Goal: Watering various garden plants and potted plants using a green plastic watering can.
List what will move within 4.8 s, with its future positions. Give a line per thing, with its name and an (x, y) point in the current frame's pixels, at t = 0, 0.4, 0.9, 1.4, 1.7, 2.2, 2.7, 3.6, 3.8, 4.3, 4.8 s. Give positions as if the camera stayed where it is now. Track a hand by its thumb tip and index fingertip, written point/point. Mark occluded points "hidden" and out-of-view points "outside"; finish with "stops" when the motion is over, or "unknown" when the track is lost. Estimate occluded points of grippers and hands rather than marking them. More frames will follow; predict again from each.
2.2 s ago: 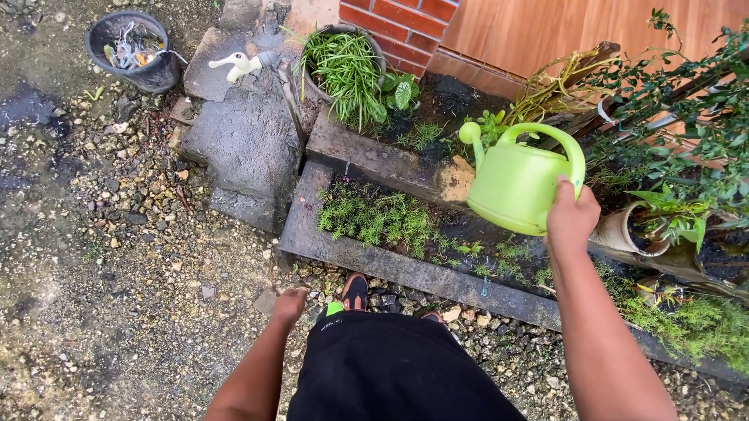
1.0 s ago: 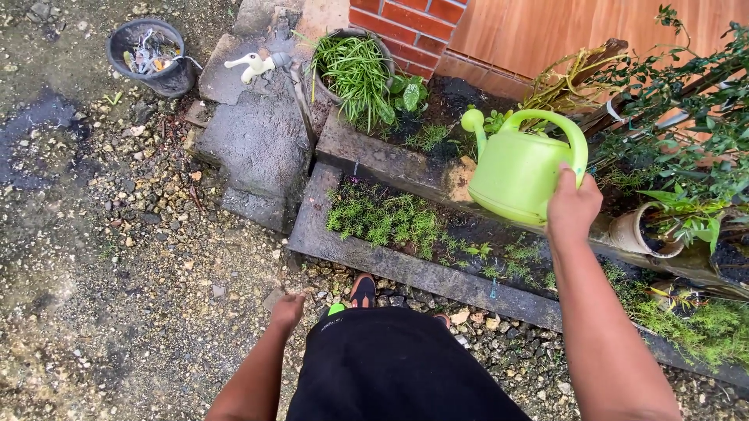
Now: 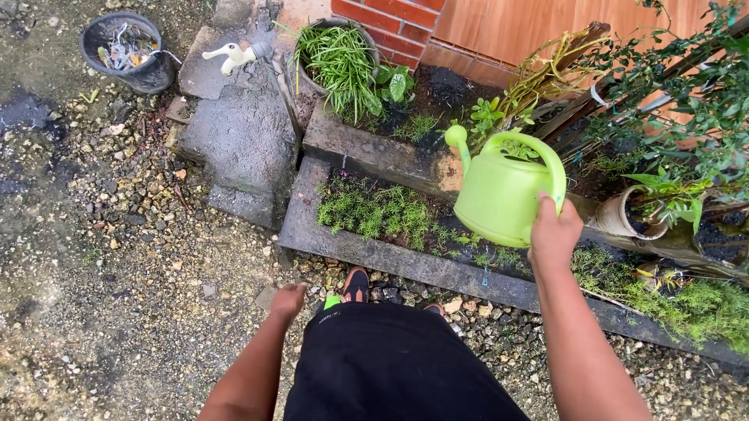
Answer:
green plastic watering can: (504, 196) (472, 232) (434, 252) (402, 253) (370, 258) (308, 263) (310, 262) (380, 264) (378, 264) (354, 261) (350, 258)
left hand: (309, 285)/(301, 289) (357, 265)/(353, 266) (420, 249)/(418, 245) (402, 227)/(390, 233) (370, 256)/(360, 246) (312, 258)/(307, 254) (324, 263)/(318, 258) (383, 265)/(383, 258) (381, 265)/(376, 261) (357, 262)/(350, 257) (354, 256)/(347, 252)
right hand: (545, 195)/(540, 204) (509, 236)/(506, 241) (457, 264)/(459, 269) (404, 284)/(409, 281) (396, 303)/(393, 292) (430, 299)/(431, 295) (457, 316)/(455, 312) (401, 281)/(401, 275) (416, 289)/(414, 284) (395, 296)/(394, 287) (454, 321)/(455, 322)

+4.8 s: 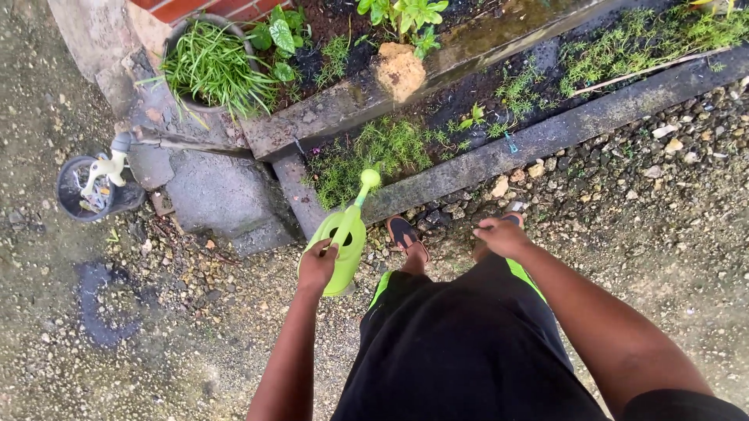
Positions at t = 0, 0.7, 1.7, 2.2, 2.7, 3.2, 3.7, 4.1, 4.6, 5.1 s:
green plastic watering can: (336, 249) (433, 219) (514, 195) (519, 178) (534, 156) (510, 163) (437, 189) (392, 206) (415, 191) (511, 165)
left hand: (336, 248)/(332, 244) (434, 213)/(421, 210) (520, 185)/(504, 181) (532, 165)/(515, 161) (546, 142)/(529, 135) (519, 148)/(502, 140) (443, 180)/(430, 175) (391, 197)/(381, 194) (416, 183)/(408, 178) (515, 150)/(504, 144)
right hand: (473, 232)/(480, 227) (573, 248)/(570, 244) (640, 274)/(630, 272) (665, 264)/(656, 261) (656, 281)/(650, 281) (647, 274)/(637, 273) (631, 265)/(623, 262) (632, 232)/(626, 231) (637, 241)/(630, 240) (649, 245)/(641, 243)

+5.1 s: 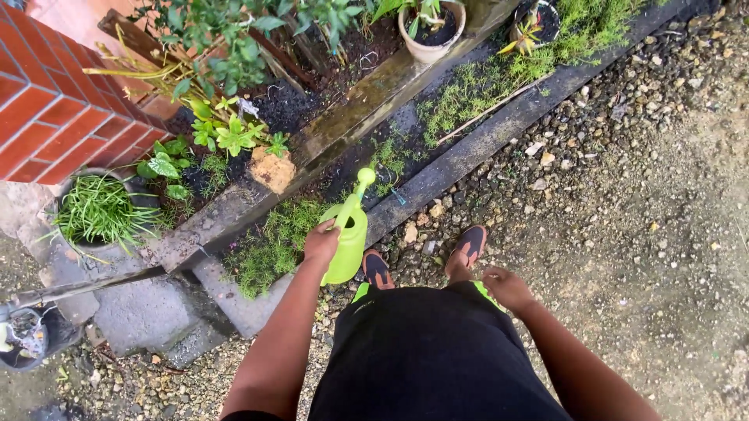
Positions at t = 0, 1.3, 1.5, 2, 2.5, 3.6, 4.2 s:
green plastic watering can: (344, 241) (519, 159) (529, 148) (541, 132) (585, 91) (635, 76) (625, 88)
left hand: (340, 230)/(337, 223) (526, 145)/(500, 127) (540, 134)/(506, 116) (549, 111)/(527, 94) (400, 219)/(396, 222) (447, 228)/(439, 230) (439, 233)/(430, 237)
right hand: (483, 277)/(484, 274) (517, 193)/(513, 177) (528, 170)/(526, 158) (555, 121)/(545, 127) (624, 75)/(610, 92) (660, 57)/(653, 72) (648, 71)/(645, 85)

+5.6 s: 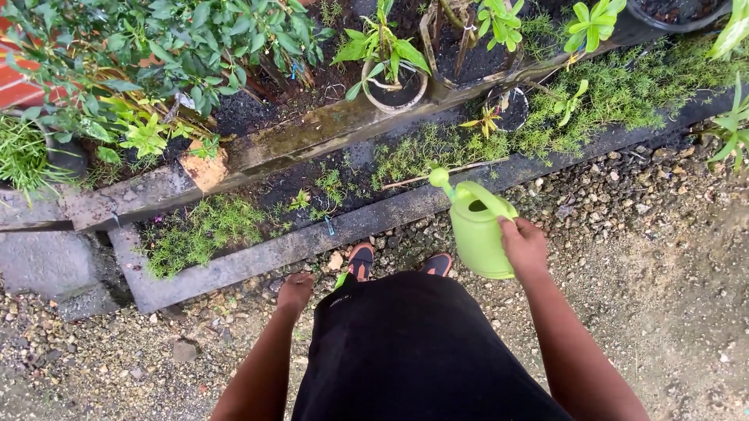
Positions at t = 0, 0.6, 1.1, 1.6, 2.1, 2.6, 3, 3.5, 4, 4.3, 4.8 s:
green plastic watering can: (482, 232) (436, 225) (482, 205) (579, 185) (613, 184) (569, 203) (576, 203) (555, 204) (494, 216) (491, 219) (574, 190)
left hand: (313, 279)/(309, 279) (293, 288)/(291, 287) (270, 273)/(270, 270) (366, 267)/(361, 266) (376, 280)/(371, 278) (373, 267)/(372, 265) (363, 264)/(360, 262) (361, 266)/(355, 263) (359, 274)/(356, 274) (357, 282)/(351, 280) (387, 264)/(380, 266)
right hand: (502, 220)/(500, 230) (458, 210)/(457, 220) (519, 193)/(510, 201) (606, 175)/(602, 186) (633, 171)/(630, 181) (597, 189)/(594, 202) (606, 190)/(601, 203) (573, 189)/(570, 198) (504, 209)/(507, 220) (504, 207)/(505, 218) (586, 176)/(583, 187)

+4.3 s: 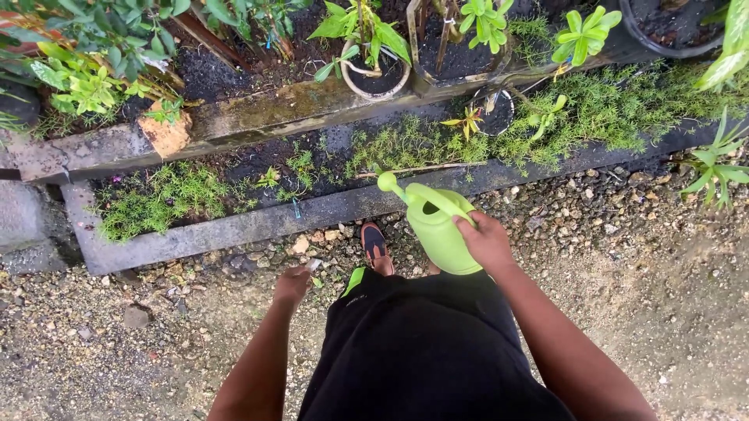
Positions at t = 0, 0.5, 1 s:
green plastic watering can: (444, 229) (530, 211) (593, 195)
left hand: (308, 273)/(304, 270) (340, 260)/(334, 260) (656, 255)/(651, 238)
right hand: (457, 220)/(458, 230) (543, 199)/(540, 209) (613, 182)/(606, 195)

